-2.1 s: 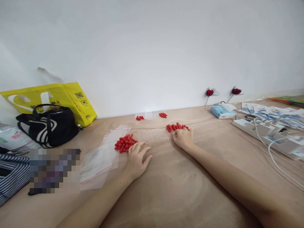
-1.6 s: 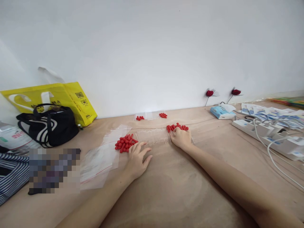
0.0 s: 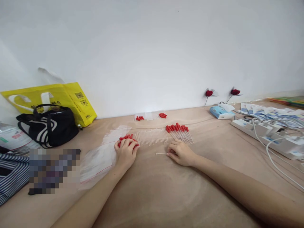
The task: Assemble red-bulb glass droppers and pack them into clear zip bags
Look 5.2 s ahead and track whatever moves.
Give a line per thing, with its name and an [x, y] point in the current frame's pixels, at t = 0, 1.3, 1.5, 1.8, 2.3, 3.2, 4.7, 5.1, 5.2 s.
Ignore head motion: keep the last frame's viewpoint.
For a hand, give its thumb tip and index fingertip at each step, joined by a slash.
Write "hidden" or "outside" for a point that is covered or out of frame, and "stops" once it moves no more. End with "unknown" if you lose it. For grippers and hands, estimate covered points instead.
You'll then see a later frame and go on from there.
red rubber bulb: [134, 144] [150, 152] [152, 151] [152, 154] [153, 157] [165, 132] [165, 129] stops
clear glass dropper tube: [162, 154] [160, 151] [160, 151] [159, 154] [160, 156] [169, 137] hidden hidden [169, 136]
red rubber bulb: hidden hidden hidden hidden hidden hidden [134, 143] [141, 148] [142, 150]
clear glass dropper tube: hidden hidden hidden hidden hidden hidden [164, 137] [166, 140] [162, 147]
left hand: [138, 146]/[138, 146] [150, 153]/[152, 153] [151, 152]/[154, 152] [153, 154]/[155, 156] [155, 157]/[156, 160] [148, 152]/[149, 147] [136, 143]/[134, 142] [135, 141]/[133, 141] [135, 141]/[134, 141]
right hand: [168, 155]/[170, 154] [165, 151]/[166, 153] [164, 153]/[164, 155] [163, 155]/[164, 157] [163, 156]/[163, 158] [171, 139]/[170, 137] [166, 136]/[168, 137] [168, 141]/[170, 143] [169, 149]/[170, 150]

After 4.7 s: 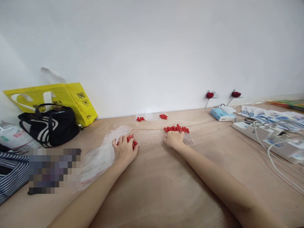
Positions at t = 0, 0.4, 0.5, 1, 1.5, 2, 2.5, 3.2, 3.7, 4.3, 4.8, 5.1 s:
red rubber bulb: [135, 144] [141, 149] [143, 151] [154, 160] [156, 158] [155, 155] [155, 158] [155, 161] [155, 158] [166, 131] stops
clear glass dropper tube: [165, 139] [167, 141] [163, 148] [164, 157] [163, 157] [162, 155] [161, 158] [160, 160] [160, 158] [169, 137] hidden hidden
left hand: [137, 144]/[135, 143] [136, 142]/[134, 142] [136, 142]/[135, 142] [151, 163]/[153, 159] [155, 159]/[157, 156] [153, 158]/[156, 156] [154, 159]/[156, 160] [157, 161]/[157, 165] [155, 159]/[156, 162] [147, 153]/[147, 146] [136, 146]/[134, 144] [137, 146]/[133, 146]
right hand: [167, 137]/[169, 138] [169, 143]/[170, 145] [170, 150]/[171, 152] [171, 160]/[167, 156] [166, 156]/[166, 159] [167, 157]/[165, 158] [168, 160]/[162, 161] [166, 160]/[162, 162] [165, 159]/[161, 159] [171, 136]/[172, 135] [168, 135]/[171, 135] [167, 137]/[168, 139]

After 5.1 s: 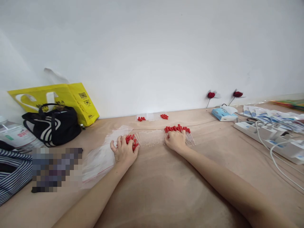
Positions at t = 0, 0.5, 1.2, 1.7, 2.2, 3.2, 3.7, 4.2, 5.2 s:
red rubber bulb: hidden [136, 145] [151, 157] [152, 156] [152, 155] [155, 160] [155, 161] [153, 157] [164, 132]
clear glass dropper tube: hidden [165, 139] [165, 150] [163, 154] [161, 154] [160, 159] [160, 160] [160, 157] [168, 138]
left hand: [138, 146]/[134, 145] [137, 146]/[134, 147] [153, 159]/[153, 153] [153, 157]/[155, 157] [152, 155]/[154, 155] [155, 159]/[157, 162] [156, 160]/[158, 163] [154, 158]/[155, 159] [136, 147]/[134, 144]
right hand: [168, 137]/[169, 139] [167, 138]/[168, 140] [172, 151]/[173, 152] [168, 153]/[170, 154] [166, 154]/[166, 156] [166, 159]/[163, 160] [162, 160]/[161, 162] [164, 158]/[164, 158] [167, 135]/[167, 136]

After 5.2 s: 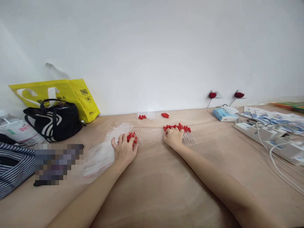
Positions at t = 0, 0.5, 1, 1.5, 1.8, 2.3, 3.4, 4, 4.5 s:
red rubber bulb: hidden [135, 139] [153, 154] [151, 154] [153, 153] [154, 152] [156, 156] [156, 157] [155, 140]
clear glass dropper tube: hidden hidden [164, 139] [165, 150] [167, 154] [166, 152] [162, 156] [162, 157] [164, 144]
left hand: [137, 144]/[134, 142] [136, 141]/[135, 141] [151, 156]/[152, 153] [152, 154]/[153, 154] [153, 154]/[155, 153] [153, 153]/[156, 153] [156, 156]/[157, 157] [158, 157]/[159, 159] [150, 149]/[151, 140]
right hand: [167, 134]/[167, 135] [168, 133]/[168, 133] [168, 134]/[168, 135] [172, 148]/[173, 149] [171, 155]/[170, 151] [169, 151]/[168, 152] [167, 156]/[163, 157] [164, 157]/[162, 158] [169, 148]/[169, 149]

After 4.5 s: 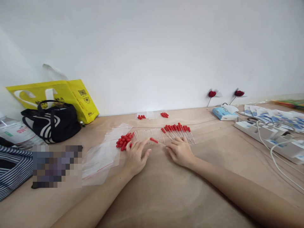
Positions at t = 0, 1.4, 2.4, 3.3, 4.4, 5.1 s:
red rubber bulb: [153, 140] [163, 130] stops
clear glass dropper tube: [162, 144] hidden [167, 137] stops
red rubber bulb: hidden [131, 145] [150, 154] [153, 152] [155, 157] [151, 144]
clear glass dropper tube: hidden [161, 139] [164, 152] [162, 152] [160, 156] [161, 148]
left hand: [148, 150]/[150, 141] [133, 144]/[131, 144] [151, 156]/[152, 152] [153, 152]/[155, 151] [156, 157]/[156, 159] [149, 149]/[149, 142]
right hand: [168, 148]/[168, 149] [164, 138]/[166, 140] [171, 153]/[173, 151] [166, 152]/[166, 153] [162, 156]/[162, 159] [165, 150]/[164, 151]

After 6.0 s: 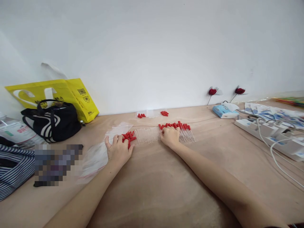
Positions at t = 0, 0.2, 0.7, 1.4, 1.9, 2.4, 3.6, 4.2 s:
red rubber bulb: [129, 144] [129, 144] [147, 151] [152, 152] [153, 151] [153, 149] [154, 156] [161, 130]
clear glass dropper tube: hidden hidden [159, 137] [163, 151] [163, 150] [161, 149] [160, 155] [166, 136]
left hand: [133, 144]/[128, 145] [132, 145]/[127, 147] [146, 150]/[143, 153] [152, 153]/[153, 153] [153, 152]/[155, 152] [152, 150]/[154, 151] [156, 156]/[157, 158] [141, 147]/[140, 143]
right hand: [163, 133]/[163, 134] [162, 134]/[163, 135] [161, 133]/[163, 135] [170, 153]/[170, 151] [168, 149]/[168, 150] [166, 151]/[165, 152] [164, 154]/[163, 158] [167, 139]/[167, 141]

